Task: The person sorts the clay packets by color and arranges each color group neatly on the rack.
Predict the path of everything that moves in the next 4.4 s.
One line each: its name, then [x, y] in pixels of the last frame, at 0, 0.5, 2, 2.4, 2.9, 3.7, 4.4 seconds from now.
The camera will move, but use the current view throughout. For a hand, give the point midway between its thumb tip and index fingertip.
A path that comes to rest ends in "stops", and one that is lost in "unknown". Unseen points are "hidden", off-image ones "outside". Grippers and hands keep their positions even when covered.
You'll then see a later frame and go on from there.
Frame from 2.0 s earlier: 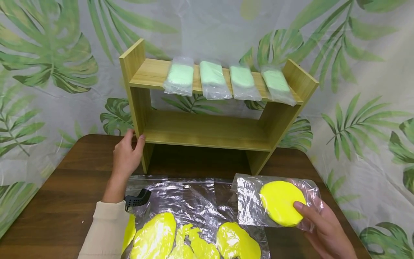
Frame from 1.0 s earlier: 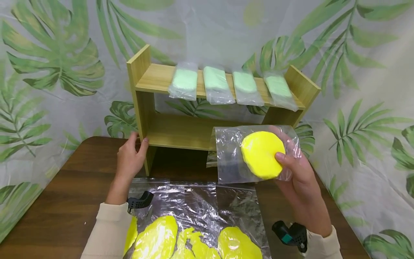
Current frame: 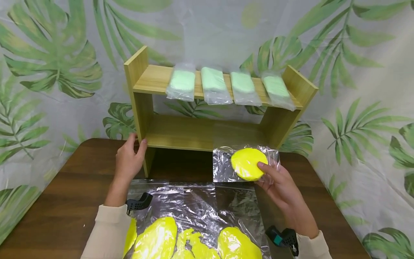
bag of round yellow clay: [249, 164] [243, 154] [245, 142] stops
right hand: [260, 162] [254, 158] [257, 147] [258, 145] [264, 152] [273, 185] [279, 209]

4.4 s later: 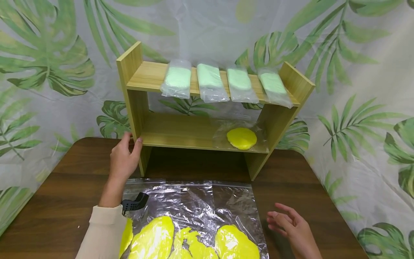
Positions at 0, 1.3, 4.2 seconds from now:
bag of mushroom-shaped yellow clay: [237, 242] [237, 242] [249, 240]
right hand: [276, 206] [266, 235] [263, 235]

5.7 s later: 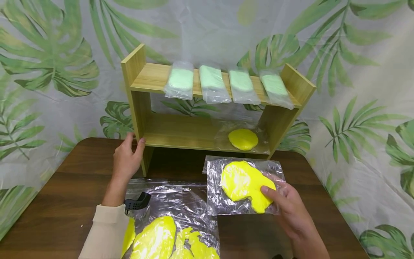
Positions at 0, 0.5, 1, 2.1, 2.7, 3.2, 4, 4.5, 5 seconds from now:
bag of mushroom-shaped yellow clay: [246, 184] [248, 166] [240, 139] [220, 114] [218, 122] [219, 125] [216, 129] stops
right hand: [262, 181] [265, 164] [256, 138] [234, 108] [232, 118] [231, 120] [231, 127] [234, 127] [243, 135]

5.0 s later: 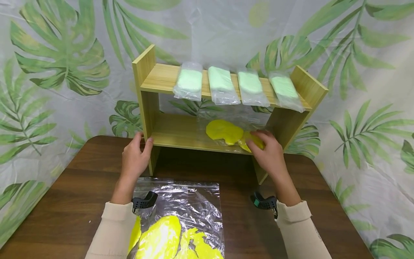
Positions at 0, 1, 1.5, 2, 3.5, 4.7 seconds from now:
bag of ragged yellow clay: [197, 245] [197, 245] [197, 245] [197, 245] [197, 245] [207, 247]
right hand: [251, 137] [242, 195] [240, 218] [234, 227] [226, 246] [220, 246]

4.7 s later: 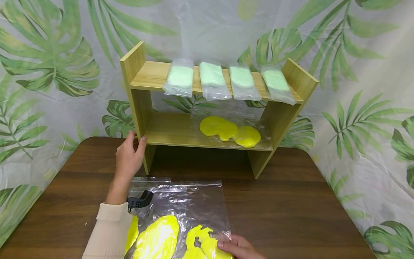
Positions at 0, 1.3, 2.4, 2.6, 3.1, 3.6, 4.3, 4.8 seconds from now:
bag of ragged yellow clay: [204, 243] [218, 232] [223, 193] [221, 183] [217, 151] [197, 126] [196, 131] [194, 126]
right hand: [217, 241] [230, 222] [239, 188] [238, 178] [236, 148] [213, 118] [203, 128] [207, 121]

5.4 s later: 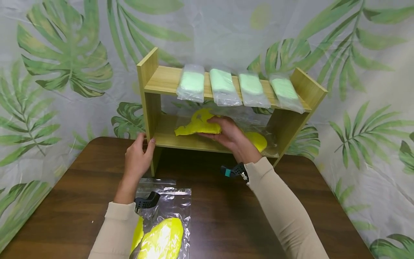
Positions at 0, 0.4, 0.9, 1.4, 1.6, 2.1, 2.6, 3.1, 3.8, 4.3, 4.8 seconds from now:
bag of ragged yellow clay: [200, 124] [200, 124] [202, 127] [202, 133] stops
right hand: [210, 117] [211, 119] [222, 120] [224, 123] [225, 123] [227, 129] [227, 133] [230, 138] [217, 183] [207, 207] [202, 217]

